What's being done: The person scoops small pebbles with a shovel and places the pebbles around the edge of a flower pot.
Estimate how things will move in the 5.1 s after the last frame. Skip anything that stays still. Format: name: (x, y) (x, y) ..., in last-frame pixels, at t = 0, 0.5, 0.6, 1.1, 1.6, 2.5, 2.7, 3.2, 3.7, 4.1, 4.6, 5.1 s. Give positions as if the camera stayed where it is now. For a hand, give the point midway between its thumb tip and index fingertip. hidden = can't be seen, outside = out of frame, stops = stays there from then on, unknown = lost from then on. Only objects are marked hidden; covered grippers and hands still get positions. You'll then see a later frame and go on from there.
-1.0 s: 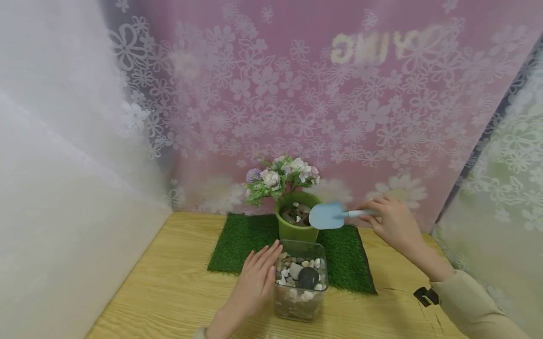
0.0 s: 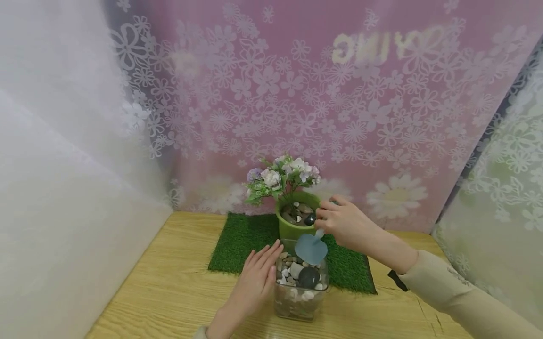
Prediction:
light blue toy shovel: (312, 248) (310, 253) (310, 253) (311, 247) (310, 261) (308, 263) (308, 264) (306, 264) (320, 251) (330, 224) (333, 208) (327, 209)
large flat dark pebble: (309, 277) (303, 279) (301, 280) (300, 280) (297, 283) (289, 278) (288, 275) (287, 273) (300, 254) (311, 224) (315, 207) (310, 214)
right hand: (328, 228) (324, 232) (326, 232) (328, 228) (325, 241) (330, 249) (330, 251) (329, 252) (344, 243) (356, 220) (356, 205) (346, 202)

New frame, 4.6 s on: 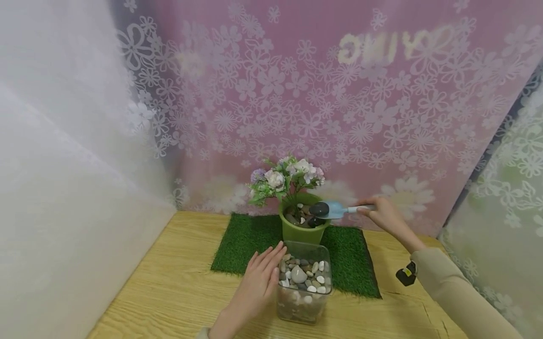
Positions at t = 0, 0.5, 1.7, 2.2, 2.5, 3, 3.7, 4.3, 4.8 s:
light blue toy shovel: (338, 210) (331, 211) (332, 206) (336, 226) (334, 237) (319, 252) (311, 269) (308, 270) (313, 270)
large flat dark pebble: (319, 209) (314, 216) (316, 221) hidden hidden hidden hidden hidden hidden
right hand: (361, 208) (351, 204) (358, 204) (368, 221) (364, 228) (338, 233) (327, 251) stops

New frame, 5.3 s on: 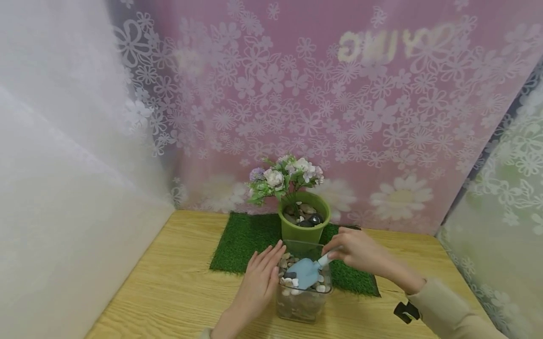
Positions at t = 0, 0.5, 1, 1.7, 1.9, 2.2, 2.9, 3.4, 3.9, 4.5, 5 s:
light blue toy shovel: (309, 270) (313, 269) (313, 265) (320, 261) (320, 261) (320, 260) (336, 223) (335, 209) (330, 208) (327, 199) (325, 199)
scoop of white and dark pebbles: (290, 279) (291, 275) (289, 268) (298, 261) (298, 261) (298, 261) (314, 221) (317, 207) (315, 216) hidden hidden
right hand: (330, 255) (336, 258) (346, 260) (351, 259) (353, 258) (355, 257) (371, 226) (365, 211) (358, 205) (353, 196) (353, 195)

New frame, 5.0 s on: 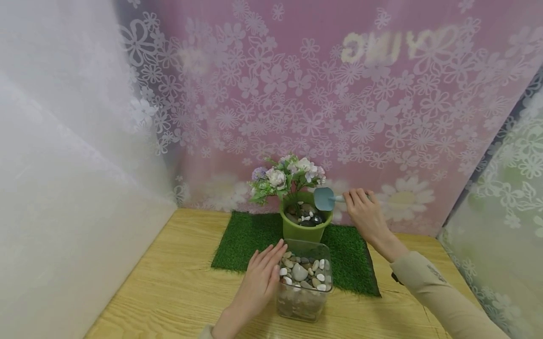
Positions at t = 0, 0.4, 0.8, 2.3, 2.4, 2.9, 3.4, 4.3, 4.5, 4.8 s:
light blue toy shovel: (327, 199) (339, 202) (334, 226) (310, 271) (310, 272) (308, 272) (307, 271) (320, 265) (324, 262) (329, 260)
scoop of white and brown pebbles: hidden hidden hidden hidden hidden (287, 277) (287, 274) (296, 264) (301, 260) (306, 257)
right hand: (355, 195) (371, 208) (372, 224) (338, 259) (338, 260) (337, 263) (336, 261) (352, 262) (357, 261) (363, 258)

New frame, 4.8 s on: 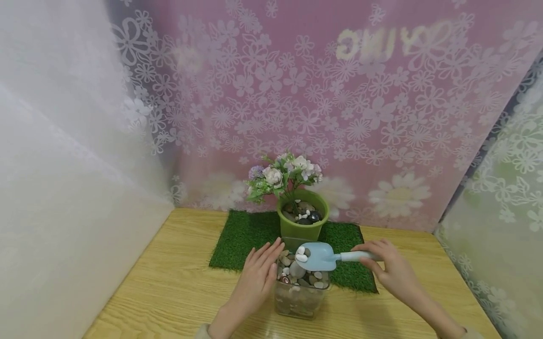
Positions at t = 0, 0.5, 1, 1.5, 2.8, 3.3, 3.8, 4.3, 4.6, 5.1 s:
light blue toy shovel: (326, 257) (337, 228) (344, 205) (341, 199) (328, 223) (322, 243) (322, 254) (323, 266) (318, 266) (314, 266)
scoop of white and brown pebbles: (303, 254) (316, 223) (326, 202) hidden hidden hidden hidden hidden hidden hidden
right hand: (360, 254) (370, 229) (373, 205) (367, 196) (365, 217) (344, 222) unknown

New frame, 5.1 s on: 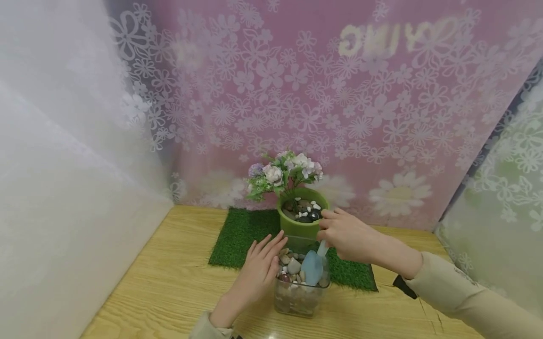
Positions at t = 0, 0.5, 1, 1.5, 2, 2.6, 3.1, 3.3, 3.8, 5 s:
light blue toy shovel: (314, 265) (311, 267) (306, 267) (308, 262) (309, 257) (322, 256) (326, 226) (324, 217) (314, 207) (323, 199)
scoop of white and tan pebbles: hidden hidden (288, 273) (287, 269) (287, 262) (298, 255) (303, 224) (304, 215) (300, 208) (293, 212)
right hand: (331, 243) (333, 249) (334, 253) (336, 252) (339, 250) (355, 252) (358, 227) (354, 217) (339, 204) (353, 198)

